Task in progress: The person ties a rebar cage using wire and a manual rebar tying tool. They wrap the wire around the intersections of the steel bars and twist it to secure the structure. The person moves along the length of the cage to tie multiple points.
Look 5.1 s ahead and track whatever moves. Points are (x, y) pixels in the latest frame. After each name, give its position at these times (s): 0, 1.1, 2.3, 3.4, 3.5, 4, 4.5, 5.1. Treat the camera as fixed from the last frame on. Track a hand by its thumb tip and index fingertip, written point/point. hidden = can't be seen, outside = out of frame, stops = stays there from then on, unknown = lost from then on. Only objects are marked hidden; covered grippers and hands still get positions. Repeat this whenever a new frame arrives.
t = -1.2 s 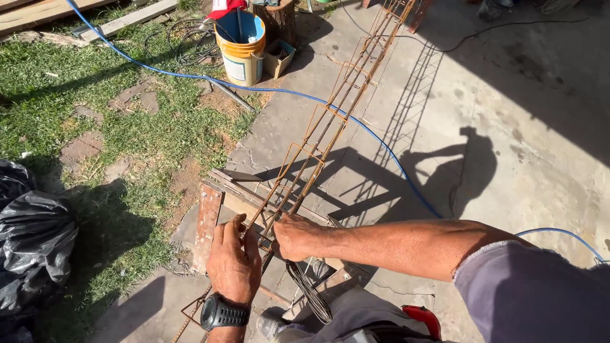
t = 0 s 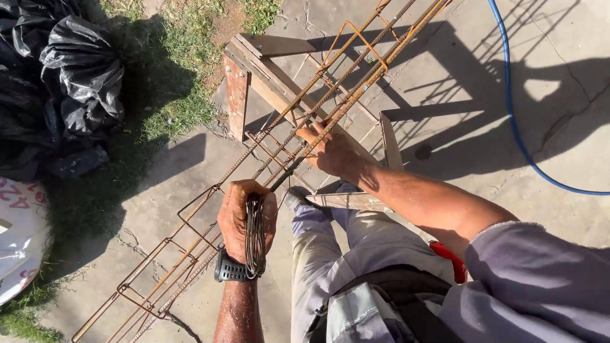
coiled bundle of tie wire: (254, 233) (264, 232) (272, 232) hidden hidden (367, 181) (367, 215) (362, 197)
long-handled steel tying pliers: hidden (382, 232) (353, 209) (386, 185) (384, 181) (381, 189) (388, 202) (387, 228)
left hand: (271, 194)/(265, 194) (275, 204)/(264, 199) (281, 210)/(270, 201) (363, 186)/(358, 174) (364, 186)/(362, 173) (357, 195)/(368, 186) (361, 209)/(367, 185) (348, 247)/(368, 179)
right hand: (312, 160)/(307, 140) (359, 231)/(364, 229) (332, 221)/(364, 211) (438, 185)/(452, 180) (424, 207)/(451, 200) (451, 188)/(428, 205) (436, 253)/(447, 235) (397, 264)/(432, 278)

